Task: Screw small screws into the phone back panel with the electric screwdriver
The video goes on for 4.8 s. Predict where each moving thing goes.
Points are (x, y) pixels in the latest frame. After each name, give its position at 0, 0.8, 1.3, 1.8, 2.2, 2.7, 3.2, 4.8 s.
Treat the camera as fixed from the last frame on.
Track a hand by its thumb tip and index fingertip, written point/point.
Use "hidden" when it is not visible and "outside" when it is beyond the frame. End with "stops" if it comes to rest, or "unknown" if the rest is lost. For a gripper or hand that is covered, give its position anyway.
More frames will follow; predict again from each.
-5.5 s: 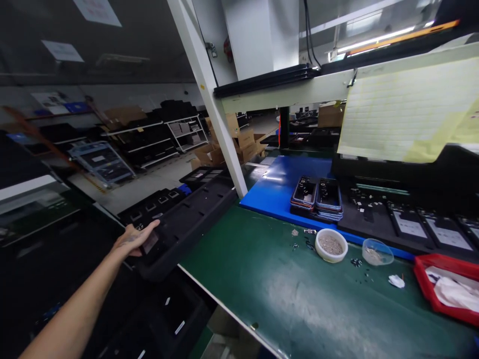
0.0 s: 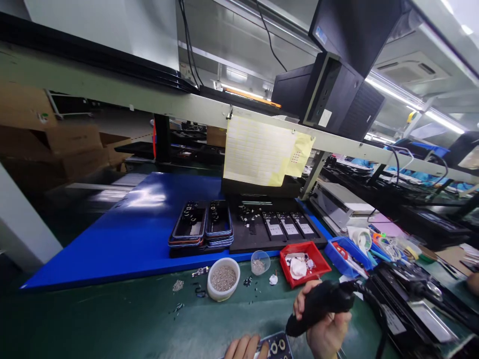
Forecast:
black electric screwdriver: (319, 304) (319, 306) (327, 305) (323, 304) (315, 299) (313, 306) (314, 304) (306, 309)
blue phone back panel with gold camera rings: hidden hidden (266, 357) (268, 357) (267, 354) (267, 358) outside outside
right hand: (346, 314)/(308, 293) (291, 303)/(298, 301) (303, 293)/(306, 299) (294, 294)/(302, 289) (288, 293)/(297, 292) (286, 299)/(294, 301) (286, 294)/(293, 300) (279, 300)/(287, 303)

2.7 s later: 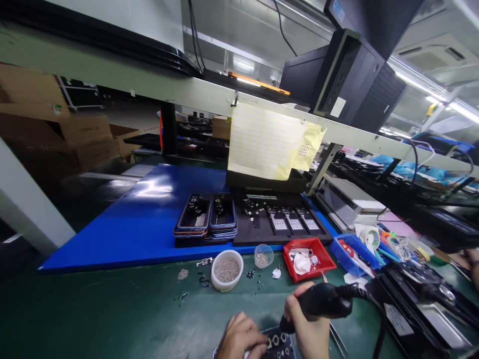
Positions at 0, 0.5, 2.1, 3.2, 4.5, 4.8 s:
black electric screwdriver: (317, 303) (319, 301) (310, 306) hidden (335, 312) (334, 315)
left hand: (262, 347)/(269, 345) (262, 341)/(270, 344) (262, 345)/(264, 350) (262, 350)/(263, 351) (262, 336)/(256, 353) (263, 342)/(264, 350)

